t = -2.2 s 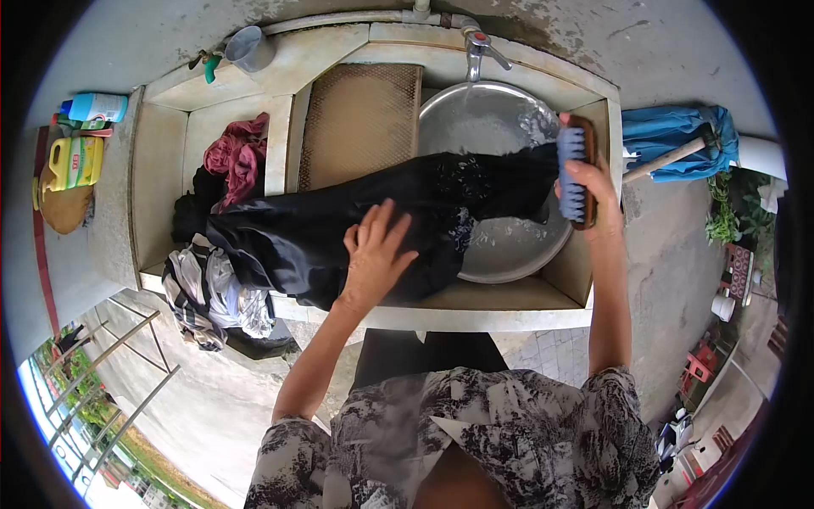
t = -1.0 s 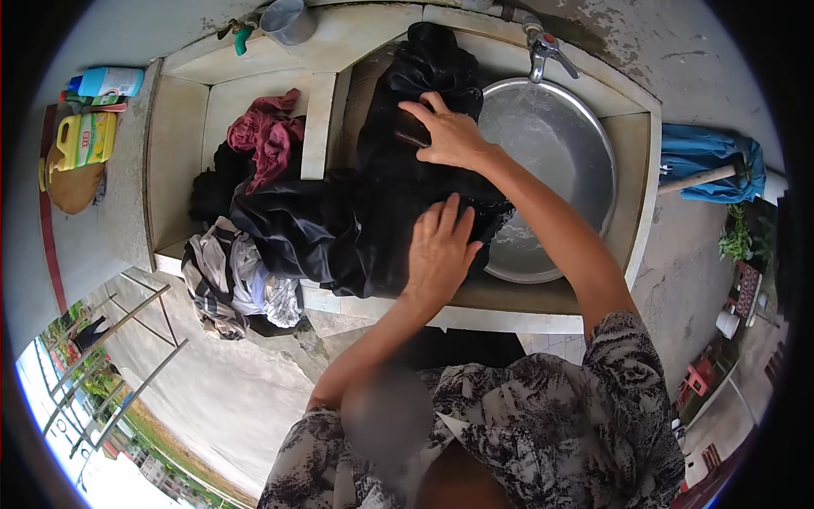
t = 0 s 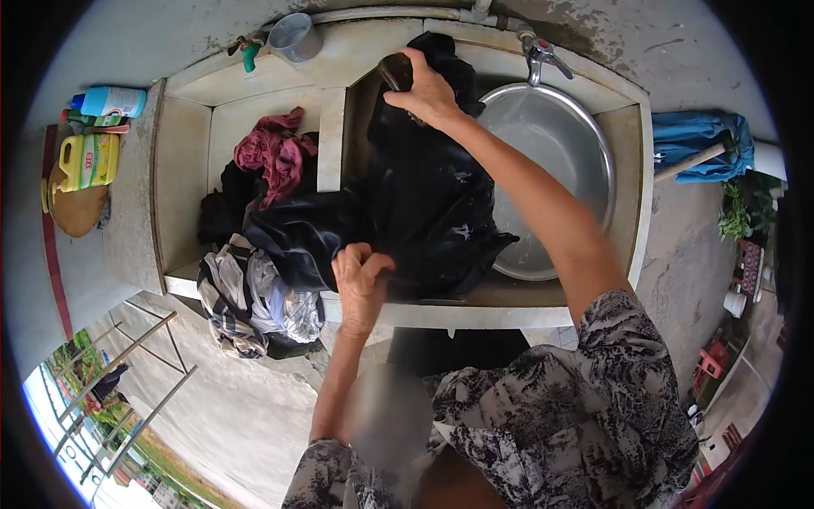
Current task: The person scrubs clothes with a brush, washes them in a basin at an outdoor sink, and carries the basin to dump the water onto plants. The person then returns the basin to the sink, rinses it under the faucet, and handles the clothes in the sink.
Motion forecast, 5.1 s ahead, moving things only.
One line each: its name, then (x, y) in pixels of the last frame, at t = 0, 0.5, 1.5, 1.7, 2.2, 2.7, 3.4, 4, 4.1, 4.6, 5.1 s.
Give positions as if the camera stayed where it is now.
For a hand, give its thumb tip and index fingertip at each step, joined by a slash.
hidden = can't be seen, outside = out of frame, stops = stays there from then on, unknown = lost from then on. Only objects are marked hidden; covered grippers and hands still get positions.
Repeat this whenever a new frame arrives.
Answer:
black garment: (407, 204) (417, 198) (399, 202) (390, 192) (404, 169) (409, 183) (398, 185) (388, 203) stops
wooden scrub brush with blue bristles: (398, 79) (503, 259) (389, 104) (371, 92) (416, 239) (539, 219) (523, 192) (425, 235) (427, 230) (411, 107) (393, 86)
left hand: (380, 273)/(390, 265) (387, 277)/(395, 245) (313, 285)/(331, 244) (315, 277)/(337, 234) (339, 190)/(326, 194) (303, 45)/(298, 31) (464, 247)/(467, 207) (431, 302)/(437, 277) (432, 302)/(437, 278) (431, 297)/(437, 274) (438, 292)/(438, 271)
right hand: (389, 102)/(400, 59) (496, 249)/(500, 226) (380, 122)/(392, 80) (364, 113)/(373, 75) (413, 266)/(406, 214) (525, 221)/(547, 193) (514, 197)/(527, 169) (415, 254)/(404, 226) (419, 245)/(408, 220) (397, 126)/(394, 100) (374, 96)/(374, 76)

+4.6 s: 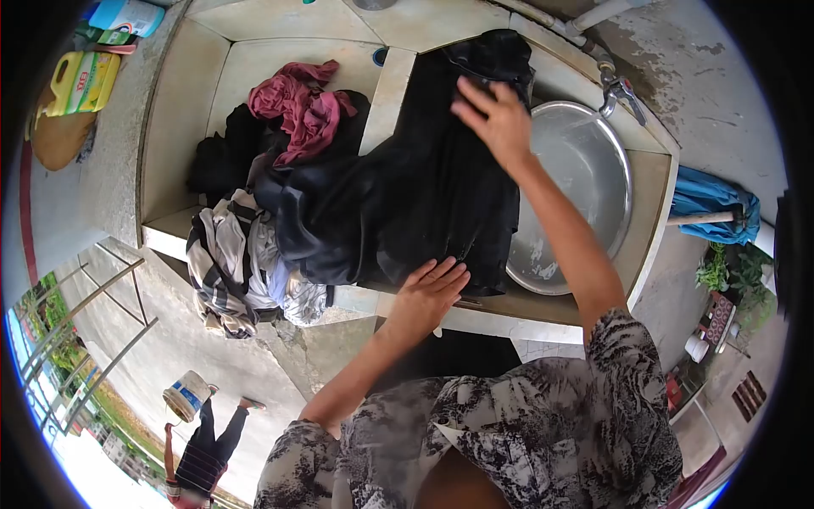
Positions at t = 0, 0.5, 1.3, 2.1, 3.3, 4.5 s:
black garment: (413, 191) (418, 192) (419, 218) (411, 204) (478, 180) (454, 185)
wooden scrub brush with blue bristles: (481, 95) (462, 67) (464, 180) (456, 227) (545, 183) (524, 200)
left hand: (454, 297)/(466, 275) (462, 294)/(467, 272) (447, 294)/(464, 268) (451, 292)/(462, 259) (437, 83)/(439, 52) (488, 262)/(495, 227)
right hand: (459, 111)/(464, 83) (439, 71)/(444, 51) (454, 206)/(445, 180) (453, 255)/(439, 228) (535, 183)/(546, 165) (513, 209)/(520, 175)

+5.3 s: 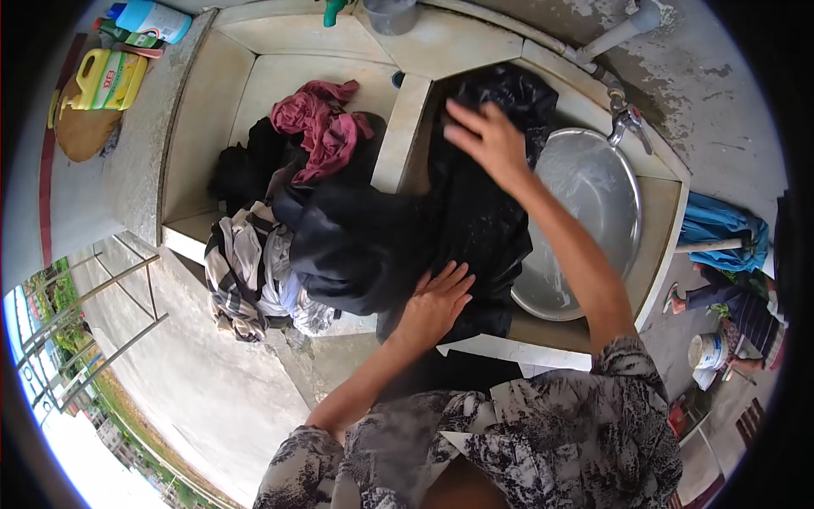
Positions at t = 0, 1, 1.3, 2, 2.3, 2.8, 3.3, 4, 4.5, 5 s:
black garment: (439, 223) (457, 220) (446, 247) (445, 259) (454, 240) (446, 230) (471, 232) (442, 254) (434, 264) (432, 259)
wooden scrub brush with blue bristles: (471, 123) (493, 166) (501, 87) (451, 227) (482, 163) (479, 239) (554, 145) (488, 238) (471, 183) (478, 108)
left hand: (467, 300)/(471, 277) (478, 241)/(483, 229) (437, 316)/(448, 294) (437, 312)/(449, 297) (435, 312)/(448, 297) (438, 313)/(450, 296) (466, 294)/(482, 266) (475, 291)/(479, 282) (443, 332)/(448, 328) (445, 322)/(446, 323)
right hand: (452, 137)/(455, 110) (488, 181)/(487, 150) (482, 101)/(487, 76) (441, 246)/(430, 219) (467, 178)/(467, 146) (468, 261)/(462, 232) (545, 143)/(556, 126) (478, 258)/(474, 228) (455, 202)/(455, 173) (459, 120)/(465, 97)

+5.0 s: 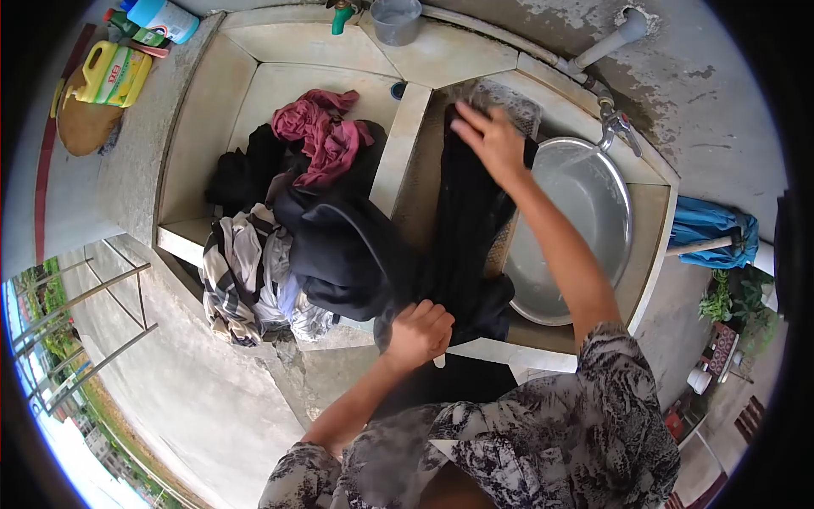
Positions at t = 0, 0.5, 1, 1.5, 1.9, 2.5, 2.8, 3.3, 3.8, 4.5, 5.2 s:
black garment: (432, 261) (436, 251) (441, 263) (459, 257) (450, 246) (419, 257) (434, 250) (435, 247) (437, 251) (525, 253) (568, 214)
wooden scrub brush with blue bristles: (476, 117) (470, 96) (476, 121) (550, 201) (542, 194) (451, 238) (474, 96) (462, 109) (470, 112) (604, 239) (571, 216)
left hand: (445, 325)/(446, 325) (443, 323)/(447, 321) (432, 330)/(429, 284) (454, 315)/(468, 283) (478, 290)/(482, 266) (470, 307)/(470, 287) (468, 307)/(469, 289) (469, 301)/(470, 284) (430, 279)/(414, 230) (590, 270)/(600, 248) (550, 241)/(543, 202)
right hand: (458, 128)/(463, 107) (451, 99)/(459, 87) (459, 137)/(486, 99) (537, 208)/(559, 181) (526, 204)/(538, 178) (439, 254)/(431, 224) (458, 97)/(465, 82) (442, 123)/(447, 102) (448, 100)/(465, 83) (603, 224)/(614, 207) (564, 221)/(571, 203)

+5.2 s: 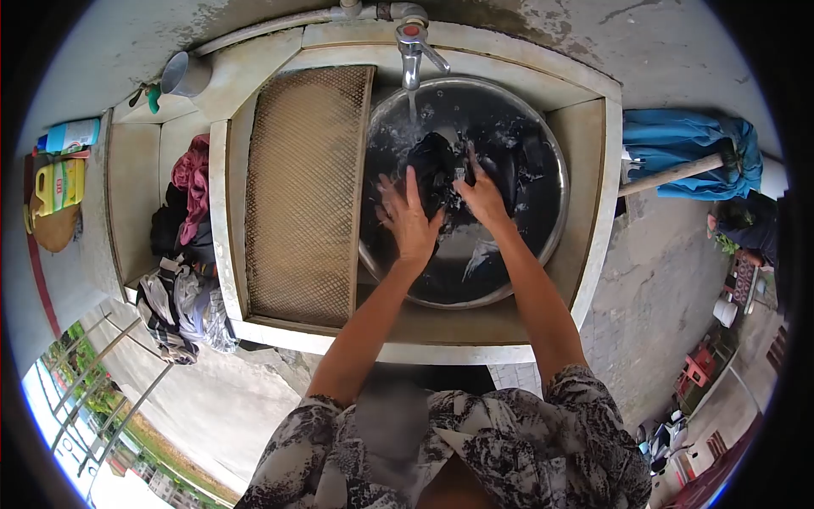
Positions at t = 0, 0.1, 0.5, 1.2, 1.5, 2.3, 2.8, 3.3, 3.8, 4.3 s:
black garment: (458, 172) (452, 170) (471, 172) (467, 204) (445, 195) (480, 212) (497, 273) (464, 204) (456, 194) (466, 206)
wooden scrub brush with blue bristles: (468, 172) (471, 170) (488, 220) (494, 177) (468, 179) (560, 272) (532, 382) (504, 212) (487, 183) (499, 292)
left hand: (441, 210)/(406, 171) (433, 206)/(411, 162) (434, 157)/(441, 128) (438, 213)/(428, 192) (409, 196)/(402, 174) (552, 140)/(553, 95) (397, 124)/(408, 100) (436, 206)/(428, 193) (432, 179)/(434, 171) (437, 149)/(438, 127)
right hand: (454, 182)/(468, 156) (461, 178)/(466, 168) (505, 199)/(495, 204) (488, 180)/(503, 129) (453, 201)/(471, 156) (572, 263)/(585, 215) (525, 394)/(555, 309) (499, 214)/(550, 169) (471, 188)/(499, 168) (498, 281)/(525, 253)

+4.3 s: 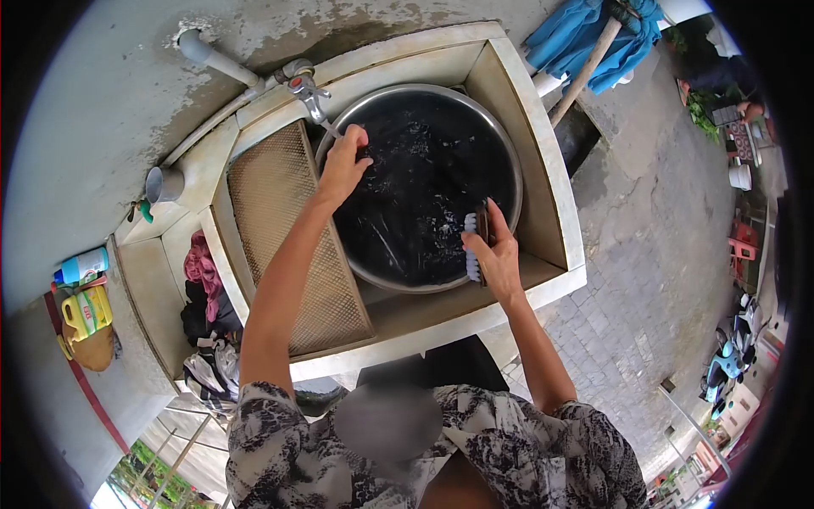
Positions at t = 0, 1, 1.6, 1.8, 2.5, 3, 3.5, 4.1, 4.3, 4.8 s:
black garment: (420, 191) (307, 242) (290, 234) (295, 251) (296, 234) (292, 244) (292, 244) (300, 232) (304, 244) (306, 245)
wooden scrub brush with blue bristles: (477, 246) (428, 199) (306, 295) (276, 168) (303, 287) (303, 184) (455, 218) (331, 283) (284, 162) (265, 176)
left hand: (373, 157)/(364, 140) (288, 274)/(285, 255) (323, 324)/(323, 309) (314, 325)/(311, 313) (307, 357)/(303, 350) (223, 272)/(212, 271) (178, 180)/(167, 173) (352, 312)/(337, 279) (340, 339)/(326, 307) (323, 346)/(319, 324)
right hand: (468, 236)/(485, 203) (409, 211)/(432, 179) (310, 313)/(288, 293) (262, 188)/(261, 165) (306, 306)/(287, 287) (283, 183)/(283, 160) (443, 210)/(451, 188) (329, 301)/(311, 273) (279, 178)/(271, 156) (261, 199)/(258, 178)

